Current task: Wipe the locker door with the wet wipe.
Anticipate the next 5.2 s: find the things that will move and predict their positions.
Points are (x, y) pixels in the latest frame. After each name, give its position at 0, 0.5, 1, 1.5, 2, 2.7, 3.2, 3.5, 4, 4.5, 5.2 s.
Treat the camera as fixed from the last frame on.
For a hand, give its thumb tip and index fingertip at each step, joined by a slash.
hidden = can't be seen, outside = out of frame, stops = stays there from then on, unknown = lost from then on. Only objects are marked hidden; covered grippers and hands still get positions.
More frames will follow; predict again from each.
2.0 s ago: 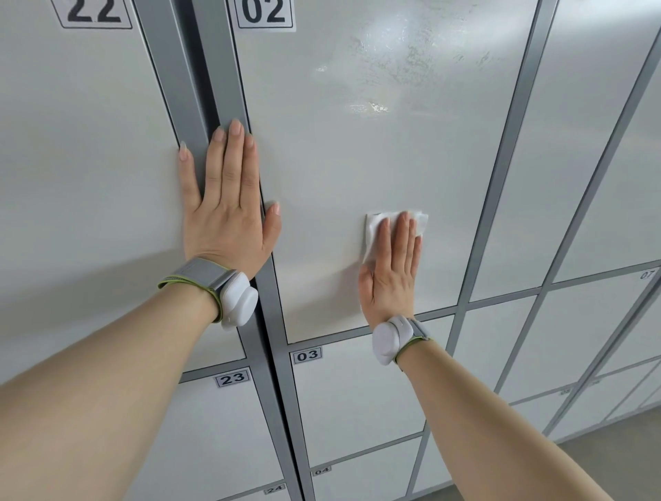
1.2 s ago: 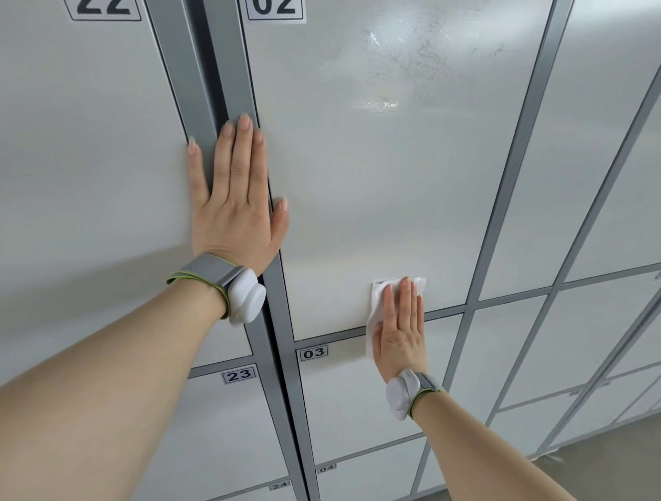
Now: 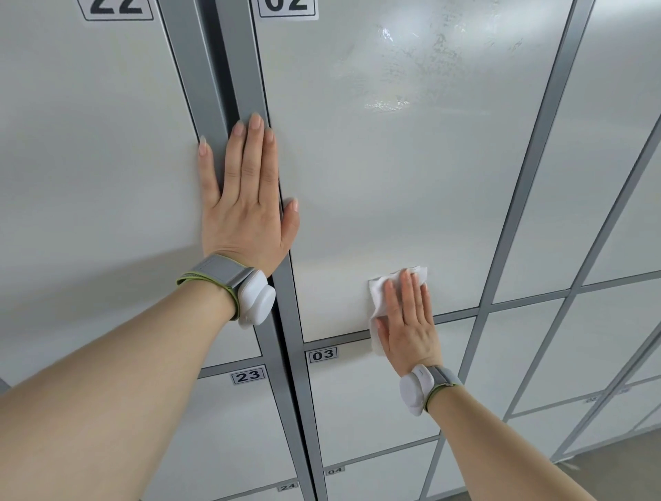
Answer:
white wet wipe: (398, 295) (393, 257) (360, 290) (383, 301) (378, 250) (350, 306) (363, 253) (343, 268) (346, 298) (353, 253) (341, 303)
right hand: (382, 306)/(392, 271) (366, 270)/(389, 235) (348, 308)/(352, 272) (367, 315)/(376, 279) (350, 268)/(373, 230) (345, 322)/(340, 293) (337, 268)/(361, 231) (319, 287)/(337, 246) (337, 314)/(340, 280) (326, 268)/(349, 231) (330, 318)/(336, 282)

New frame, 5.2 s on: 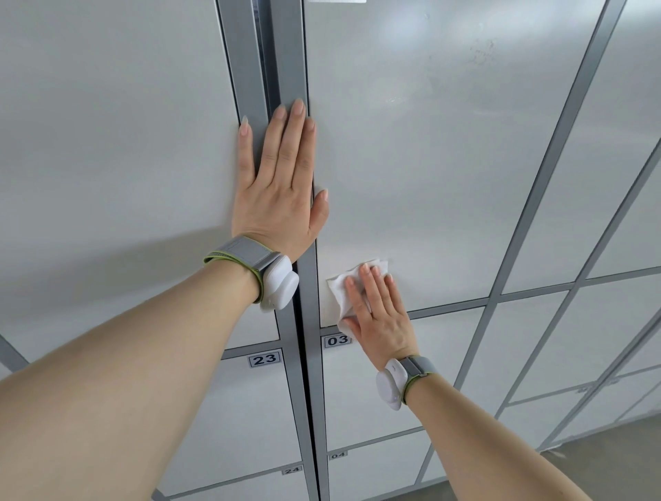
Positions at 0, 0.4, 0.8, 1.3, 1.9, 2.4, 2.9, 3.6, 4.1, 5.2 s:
white wet wipe: (358, 289) (369, 234) (340, 253) (337, 297) (331, 249) (350, 248) (335, 178) (331, 134) (296, 153) (167, 82)
left hand: (315, 183)/(302, 114) (300, 191)/(292, 123) (247, 223)/(233, 160) (253, 222)/(235, 161) (252, 224)/(234, 163) (249, 224)/(235, 163) (202, 196)/(187, 124) (145, 151)/(131, 72) (117, 119)/(129, 126) (42, 28)/(64, 31)
right hand: (346, 304)/(355, 269) (339, 249)/(366, 210) (310, 266)/(333, 230) (324, 315)/(329, 278) (299, 270)/(324, 226) (330, 270)/(348, 220) (318, 209)/(325, 143) (330, 154)/(315, 100) (276, 85)/(301, 112) (185, 33)/(194, 44)

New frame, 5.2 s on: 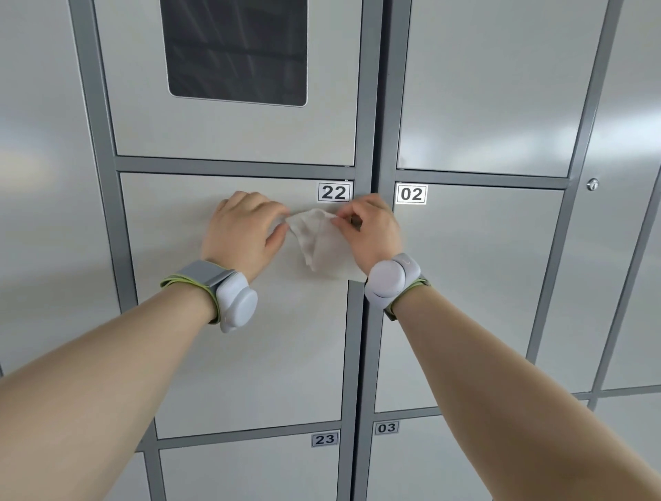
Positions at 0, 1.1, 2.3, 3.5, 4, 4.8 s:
white wet wipe: (323, 241) hidden outside stops
left hand: (283, 221)/(280, 217) (267, 298)/(270, 257) (300, 438)/(303, 395) outside outside outside
right hand: (335, 218)/(337, 222) (348, 271)/(342, 270) (363, 432)/(357, 431) outside outside outside

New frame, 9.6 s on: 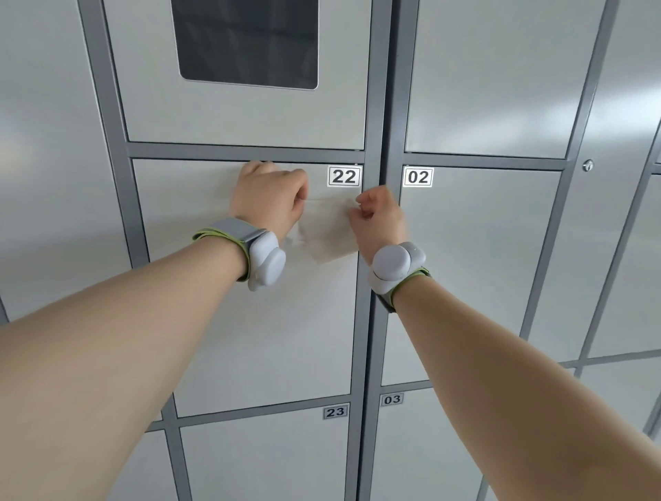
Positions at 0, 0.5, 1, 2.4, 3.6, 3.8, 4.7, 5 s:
white wet wipe: (325, 228) (322, 222) (313, 217) (312, 246) (344, 241) (346, 211) (335, 271) (345, 238)
left hand: (291, 195)/(295, 196) (291, 200)/(293, 198) (267, 189)/(260, 173) (236, 203)/(235, 160) stops
right hand: (358, 209)/(357, 198) (356, 212)/(348, 204) (342, 216)/(335, 214) (286, 268)/(303, 227) (309, 258)/(336, 222) (307, 222)/(347, 190) (304, 288)/(326, 252) (308, 248)/(342, 214)

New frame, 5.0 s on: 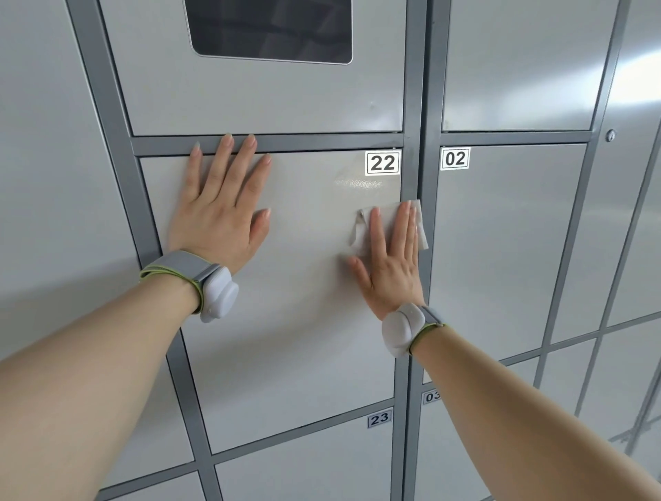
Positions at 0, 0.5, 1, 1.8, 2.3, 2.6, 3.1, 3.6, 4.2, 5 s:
white wet wipe: (389, 229) (383, 237) (384, 280) (364, 232) (363, 277) (371, 230) (361, 178) (329, 244) (362, 254) (345, 301)
left hand: (262, 201)/(259, 149) (262, 200)/(260, 149) (263, 204)/(259, 151) (236, 246)/(232, 192) (239, 245)/(230, 191) (238, 244)/(231, 190) (237, 242)/(230, 191) (240, 247)/(234, 192) (236, 244)/(233, 192) (234, 242)/(230, 191)
right hand: (350, 245)/(381, 204) (342, 259)/(369, 218) (346, 306)/(367, 261) (317, 256)/(349, 208) (336, 303)/(347, 256) (336, 251)/(354, 207) (329, 191)/(356, 152) (291, 270)/(315, 223) (329, 268)/(358, 228) (322, 324)/(327, 286)

